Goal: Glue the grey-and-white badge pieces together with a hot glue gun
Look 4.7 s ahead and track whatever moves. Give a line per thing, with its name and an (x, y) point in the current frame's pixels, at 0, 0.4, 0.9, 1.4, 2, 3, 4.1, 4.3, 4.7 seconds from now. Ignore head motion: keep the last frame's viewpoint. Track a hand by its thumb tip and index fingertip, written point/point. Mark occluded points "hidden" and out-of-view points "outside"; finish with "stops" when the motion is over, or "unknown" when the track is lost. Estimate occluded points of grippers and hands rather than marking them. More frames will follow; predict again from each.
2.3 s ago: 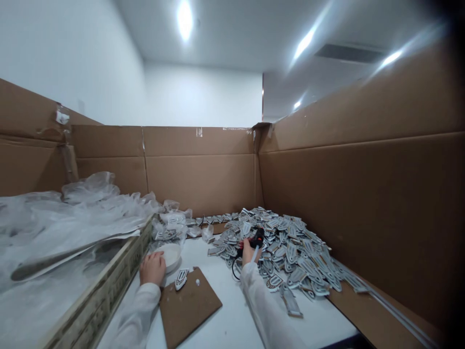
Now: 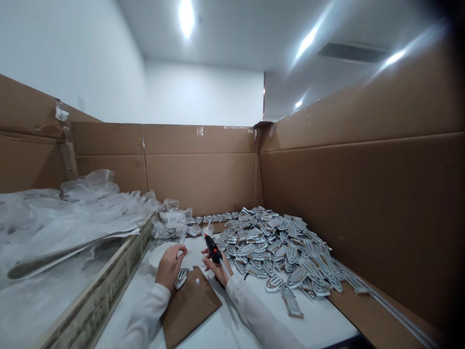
black hot glue gun: (213, 249) (212, 248) (219, 246) (221, 246) (217, 247) (204, 258) stops
grey-and-white badge: (182, 278) hidden hidden hidden (200, 266) (199, 274) (187, 258) stops
left hand: (184, 252)/(186, 253) (199, 261)/(198, 258) (189, 267)/(190, 263) (183, 271)/(185, 270) (199, 258)/(199, 251) (203, 271)/(202, 251) (191, 254)/(179, 243) stops
right hand: (204, 258)/(204, 253) (203, 260)/(208, 257) (210, 254)/(213, 250) (211, 252)/(216, 252) (207, 256)/(210, 256) (203, 267)/(201, 261) (202, 259)/(205, 272) (202, 259)/(204, 273) (204, 256)/(206, 272)

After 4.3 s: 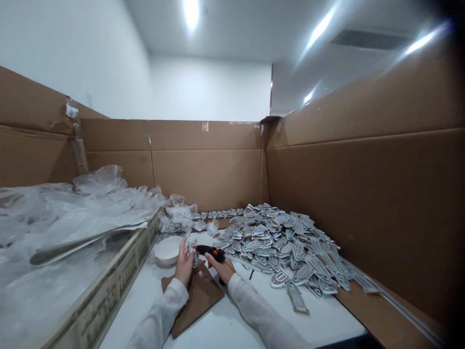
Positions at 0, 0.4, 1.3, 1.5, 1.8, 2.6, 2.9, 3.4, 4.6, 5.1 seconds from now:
black hot glue gun: (211, 253) (213, 252) (214, 250) (214, 250) (214, 250) (235, 239) (219, 244) (215, 250) (215, 249) (225, 243)
left hand: (197, 249)/(185, 237) (199, 249)/(187, 237) (198, 249)/(188, 236) (199, 249)/(188, 236) (198, 249)/(191, 238) (201, 252)/(197, 249) (199, 249)/(197, 246) stops
right hand: (207, 254)/(210, 267) (209, 250)/(211, 266) (210, 248)/(214, 265) (210, 248)/(214, 266) (210, 248)/(214, 265) (231, 233)/(227, 246) (217, 241)/(216, 257) (213, 245)/(214, 264) (214, 244)/(216, 262) (215, 246)/(215, 250)

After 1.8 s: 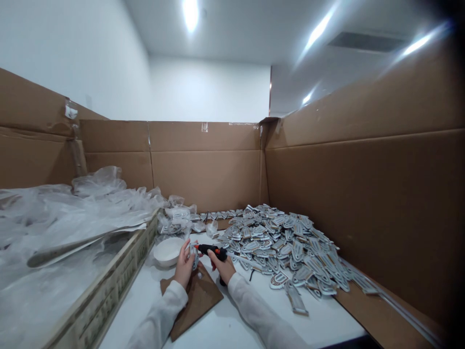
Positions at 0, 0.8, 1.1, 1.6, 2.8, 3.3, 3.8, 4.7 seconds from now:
black hot glue gun: (214, 251) (234, 240) (218, 245) (214, 251) (215, 250) (225, 244) (217, 246) (281, 246)
left hand: (197, 250)/(191, 239) (200, 253)/(196, 250) (198, 250)/(196, 247) (198, 249)/(197, 245) (198, 250)/(197, 246) (198, 251)/(196, 245) (201, 251)/(200, 248) (201, 251)/(198, 261)
right hand: (210, 249)/(214, 266) (230, 234)/(226, 247) (216, 242)/(215, 258) (212, 246)/(213, 265) (213, 245)/(215, 263) (214, 247)/(214, 251) (208, 255)/(208, 257) (271, 237)/(279, 241)

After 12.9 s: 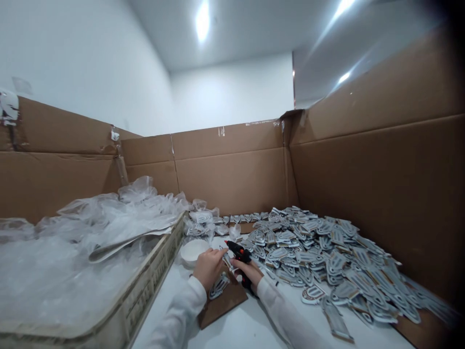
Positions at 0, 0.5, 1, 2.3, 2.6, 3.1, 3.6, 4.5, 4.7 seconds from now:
black hot glue gun: (239, 252) (249, 248) hidden (240, 252) (243, 251) (241, 252) (239, 252) (234, 257) (234, 257)
grey-and-white badge: (227, 262) (234, 253) hidden (223, 262) (224, 260) (217, 256) stops
left hand: (219, 258)/(226, 249) (196, 254)/(196, 253) (196, 249)/(197, 249) (228, 260)/(224, 256) (229, 259)/(225, 261) (220, 252)/(217, 253) stops
right hand: (230, 259)/(231, 261) (238, 253)/(240, 257) unknown

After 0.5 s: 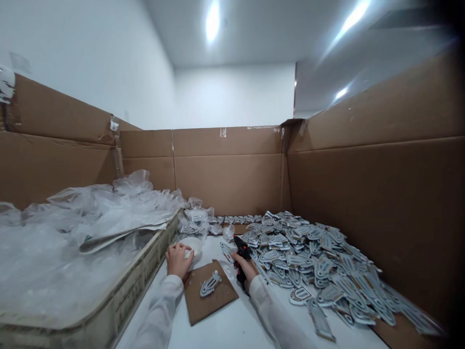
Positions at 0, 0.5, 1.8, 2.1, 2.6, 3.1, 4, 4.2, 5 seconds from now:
black hot glue gun: (243, 249) hidden (234, 252) (237, 251) (235, 252) (233, 252) (228, 257) (228, 257) (250, 250)
grey-and-white badge: (227, 253) hidden (216, 261) (218, 259) (211, 255) stops
left hand: (190, 252)/(190, 251) (190, 247)/(191, 247) (222, 259)/(218, 255) (223, 258)/(218, 260) (215, 251)/(212, 252) (213, 252)/(209, 251) (214, 253)/(212, 250) (214, 253)/(212, 250) (213, 253)/(206, 254)

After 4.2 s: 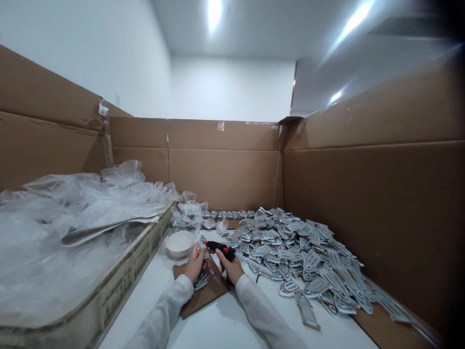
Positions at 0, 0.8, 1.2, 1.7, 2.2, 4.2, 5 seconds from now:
black hot glue gun: (222, 250) (243, 244) (239, 241) (223, 249) (223, 248) (270, 239) (226, 245)
left hand: (207, 246)/(206, 244) (206, 246)/(199, 247) (205, 244)/(202, 248) (205, 245)/(203, 246) (205, 245)/(204, 247) (185, 245)/(187, 242) (210, 252)/(209, 244)
right hand: (217, 250)/(222, 268) (238, 236)/(235, 250) (233, 236)/(229, 250) (222, 245)/(221, 266) (222, 244)/(223, 265) (258, 237)/(262, 238) (219, 249)/(221, 250)

